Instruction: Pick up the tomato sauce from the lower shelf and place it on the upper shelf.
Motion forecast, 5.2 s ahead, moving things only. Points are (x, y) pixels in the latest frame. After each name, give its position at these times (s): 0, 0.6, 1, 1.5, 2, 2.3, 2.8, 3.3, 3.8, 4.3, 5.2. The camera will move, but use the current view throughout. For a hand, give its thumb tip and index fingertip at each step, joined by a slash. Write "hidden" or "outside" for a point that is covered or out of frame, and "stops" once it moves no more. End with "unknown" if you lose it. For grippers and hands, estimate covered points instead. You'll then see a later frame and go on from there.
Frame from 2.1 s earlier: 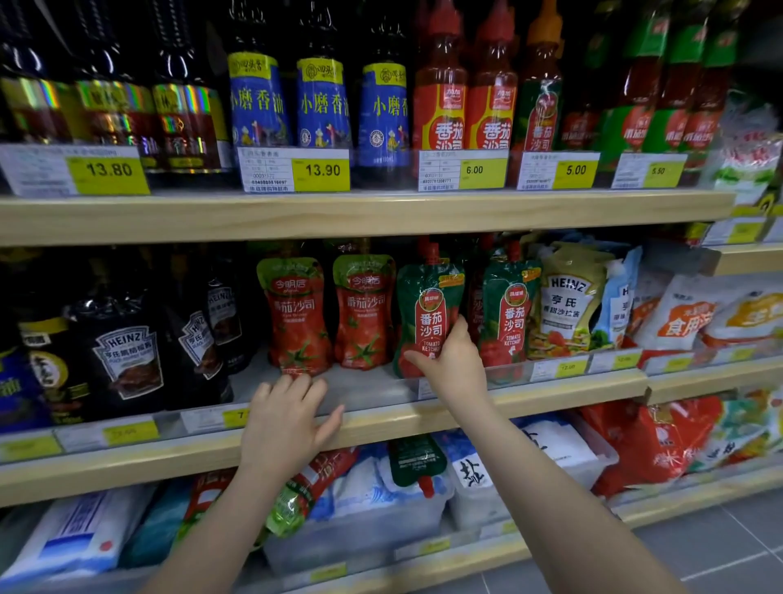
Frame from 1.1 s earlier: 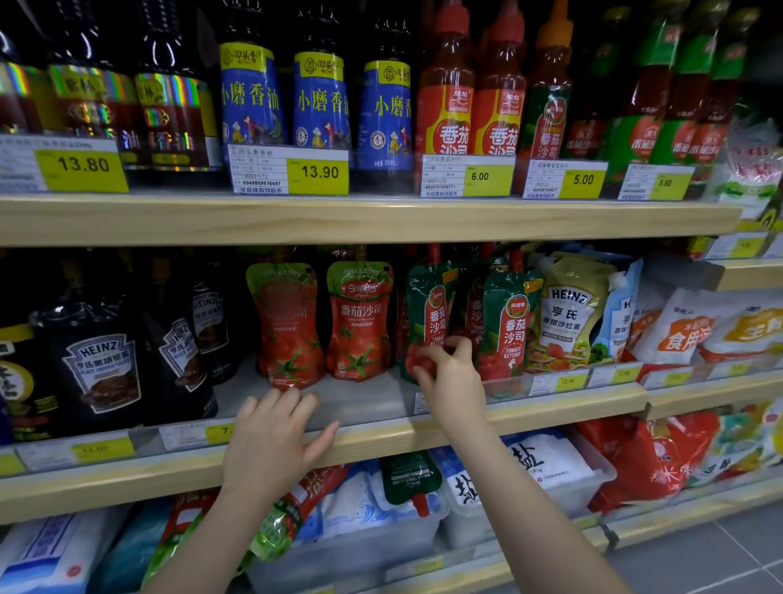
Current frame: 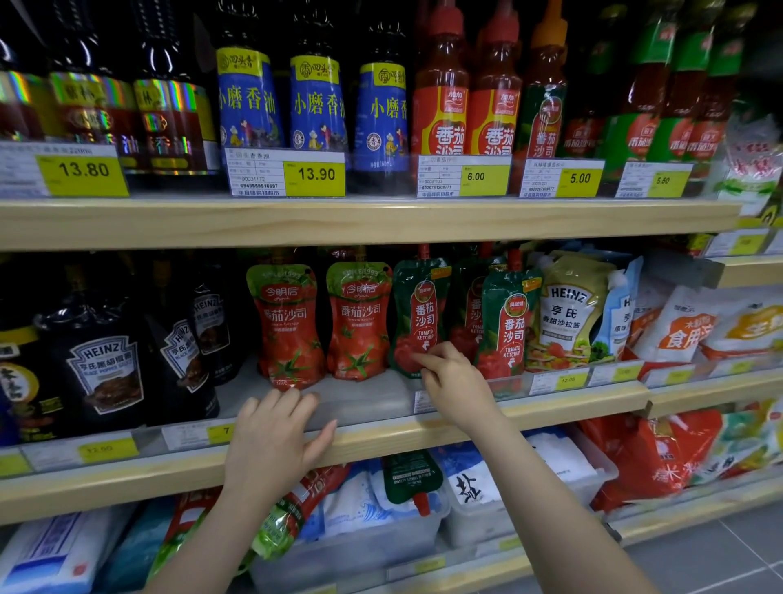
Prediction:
dark green ketchup pouch with red cap: (411, 475) (411, 475) (411, 475) (411, 475) (411, 475) (419, 479) (449, 494) (444, 320) (429, 358) (438, 336) (433, 324)
left hand: (329, 417)/(307, 407) (330, 416)/(308, 408) (349, 420)/(324, 406) (425, 547)/(430, 480) (441, 538)/(431, 520) (398, 549)/(423, 503) (448, 434)/(438, 427) (456, 263)/(455, 247) (441, 361)/(431, 333) (462, 324)/(437, 344) (442, 369)/(428, 335)
right hand: (426, 366)/(412, 351) (411, 368)/(401, 347) (513, 399)/(513, 365) (539, 410)/(527, 368) (538, 411)/(527, 367) (537, 411)/(527, 366) (536, 407)/(526, 366) (536, 406)/(526, 366) (536, 408)/(526, 366) (536, 407)/(526, 365) (447, 314)/(441, 273)

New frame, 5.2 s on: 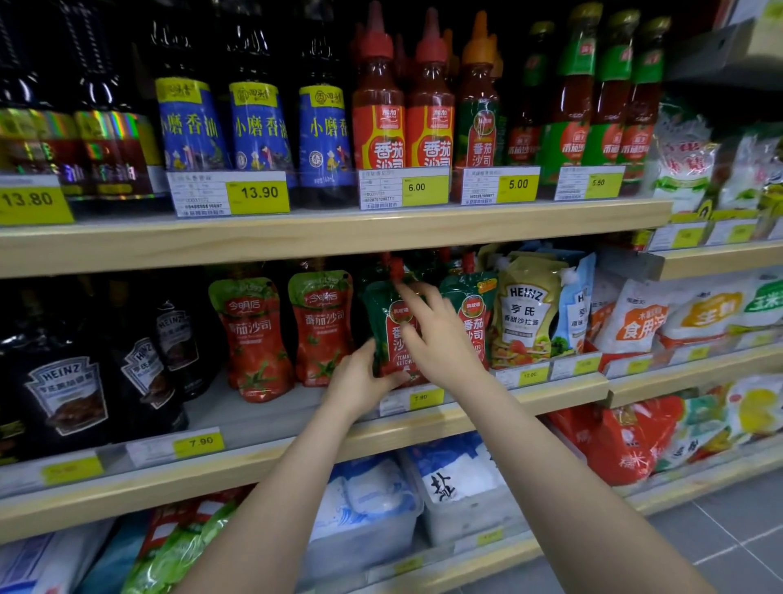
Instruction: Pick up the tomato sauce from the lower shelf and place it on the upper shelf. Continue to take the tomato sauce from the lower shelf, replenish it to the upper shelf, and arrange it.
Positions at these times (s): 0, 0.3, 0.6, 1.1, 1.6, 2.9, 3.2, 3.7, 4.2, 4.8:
red tomato sauce pouch with light green top: (271, 509) (271, 509) (271, 509) (271, 509) (271, 509) (261, 518) (255, 533) (259, 537) (278, 504) (337, 339)
left hand: (406, 372)/(393, 340) (401, 378)/(377, 344) (299, 431)/(295, 410) (167, 487)/(172, 432) (161, 504)/(166, 451) (206, 588)/(205, 509) (270, 582)/(263, 532) outside/(271, 539) (272, 591)/(278, 522) (237, 442)/(231, 409)
right hand: (405, 318)/(397, 279) (414, 354)/(402, 317) (383, 402)/(367, 367) (296, 449)/(284, 404) (271, 458)/(284, 405) (274, 497)/(257, 472) (250, 475)/(241, 468) (247, 456)/(241, 463) (301, 434)/(289, 440) (283, 366)/(328, 326)

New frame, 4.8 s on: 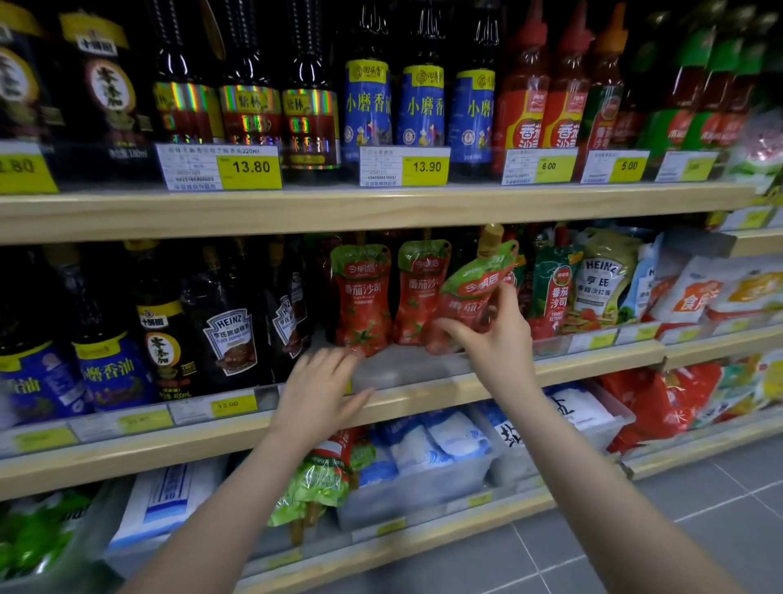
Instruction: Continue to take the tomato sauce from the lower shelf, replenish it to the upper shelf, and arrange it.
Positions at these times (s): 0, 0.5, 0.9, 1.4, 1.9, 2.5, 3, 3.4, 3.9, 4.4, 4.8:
red tomato sauce pouch with light green top: (470, 298) (431, 305) (430, 303) (423, 294) (420, 292) stops
red tomato sauce pouch with light green top: (330, 465) (330, 465) (330, 465) (330, 465) (330, 465) (330, 465) (324, 471) (327, 460) (362, 461) (384, 413) (404, 407)
left hand: (372, 384)/(358, 358) (366, 391)/(354, 362) (366, 390)/(354, 363) (367, 391)/(356, 362) (366, 390)/(355, 365) (296, 584)/(316, 502) (321, 535)/(317, 506) (328, 429)/(309, 434) (369, 375)/(358, 368) (399, 473)/(388, 445) (419, 476)/(398, 450)
right hand: (434, 318)/(470, 285) (415, 319)/(456, 294) (421, 339)/(456, 303) (416, 325)/(444, 303) (408, 348)/(422, 330) (399, 403)/(395, 362) (402, 405)/(395, 360) (403, 407)/(395, 359) (379, 401)/(369, 396) (365, 426)/(388, 382) (385, 423)/(414, 390)

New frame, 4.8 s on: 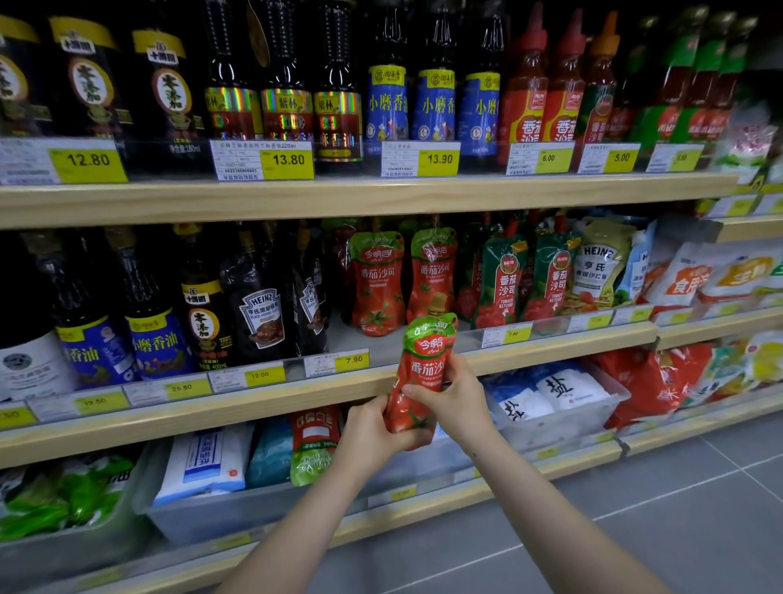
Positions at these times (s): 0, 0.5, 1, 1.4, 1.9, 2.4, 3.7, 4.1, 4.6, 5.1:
red tomato sauce pouch with light green top: (420, 374) (461, 290) (449, 291) stops
red tomato sauce pouch with light green top: (314, 443) (314, 443) (314, 443) (314, 443) (314, 443) (314, 443) (312, 439) (314, 435) (348, 414) (366, 418)
left hand: (433, 436)/(413, 415) (399, 377)/(373, 334) (382, 387)/(362, 341) (382, 386)/(362, 341) (383, 385)/(362, 341) (383, 391)/(364, 341) (322, 501)/(332, 463) (320, 405)/(305, 396) (348, 339)/(336, 335) (384, 455)/(370, 414)
right hand: (402, 390)/(427, 362) (435, 305)/(466, 275) (436, 300)/(465, 281) (429, 307)/(475, 280) (433, 316)/(474, 290) (431, 313)/(479, 283) (390, 386)/(382, 343) (394, 387)/(381, 344) (369, 374)/(361, 384) (363, 334)/(363, 345)

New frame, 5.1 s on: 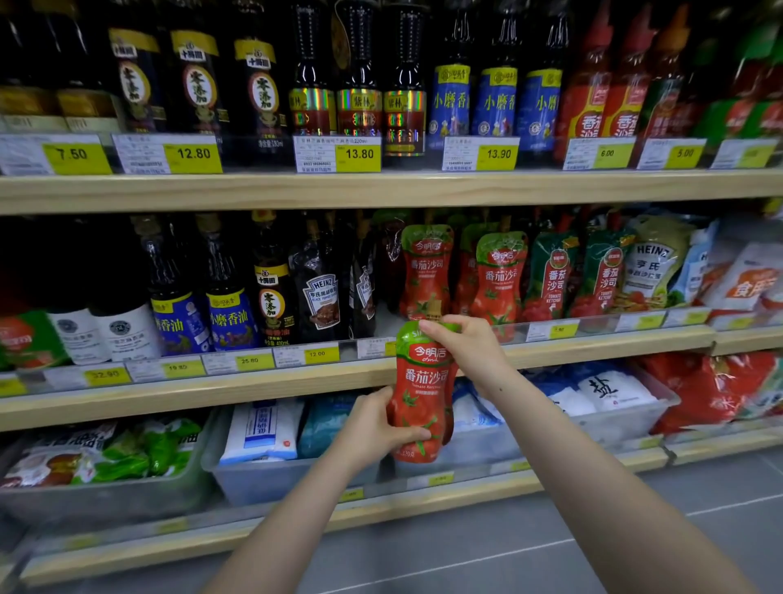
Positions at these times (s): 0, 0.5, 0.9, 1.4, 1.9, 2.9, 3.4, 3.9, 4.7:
red tomato sauce pouch with light green top: (423, 392) (419, 385) (422, 373) (445, 356) (435, 267) (434, 280) (428, 274) stops
left hand: (432, 433)/(418, 395) (432, 424)/(417, 391) (434, 413)/(417, 388) (446, 418)/(433, 388) (362, 377)/(347, 336) (365, 372)/(348, 334) (364, 377)/(350, 334) (378, 390)/(370, 350) (412, 418)/(428, 392)
right hand: (418, 318)/(417, 328) (442, 329)/(430, 336) (421, 359)/(427, 340) (416, 380)/(452, 344) (418, 290)/(451, 253) (426, 309)/(453, 288) (423, 301)/(445, 287) (479, 346)/(489, 326) (519, 360)/(522, 319)

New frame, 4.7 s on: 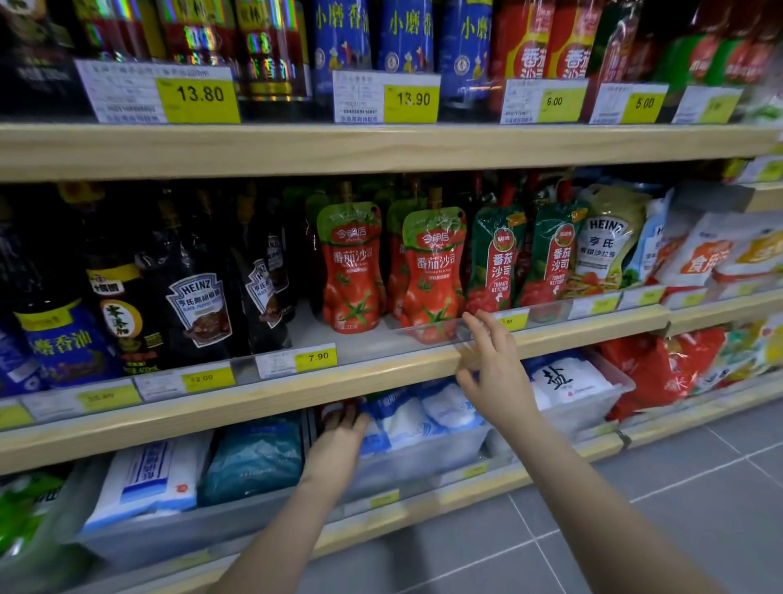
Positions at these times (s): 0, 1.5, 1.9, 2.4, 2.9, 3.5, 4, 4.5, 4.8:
red tomato sauce pouch with light green top: (343, 416) (387, 416) (390, 397) (388, 377) (401, 362) (369, 267) (364, 283) stops
left hand: (345, 437)/(364, 403) (378, 355)/(376, 342) (398, 458)/(387, 423) (399, 440)/(390, 405) (372, 432)/(357, 389) (267, 397)/(249, 353) (268, 403)/(250, 352) (313, 403)/(300, 358) (367, 380)/(334, 346)
right hand: (463, 363)/(465, 314) (386, 396)/(378, 376) (393, 336)/(393, 331) (379, 353)/(381, 341) (372, 379)/(398, 338) (340, 284)/(377, 237) (338, 300)/(373, 267) (430, 337)/(436, 311) (457, 345)/(445, 315)

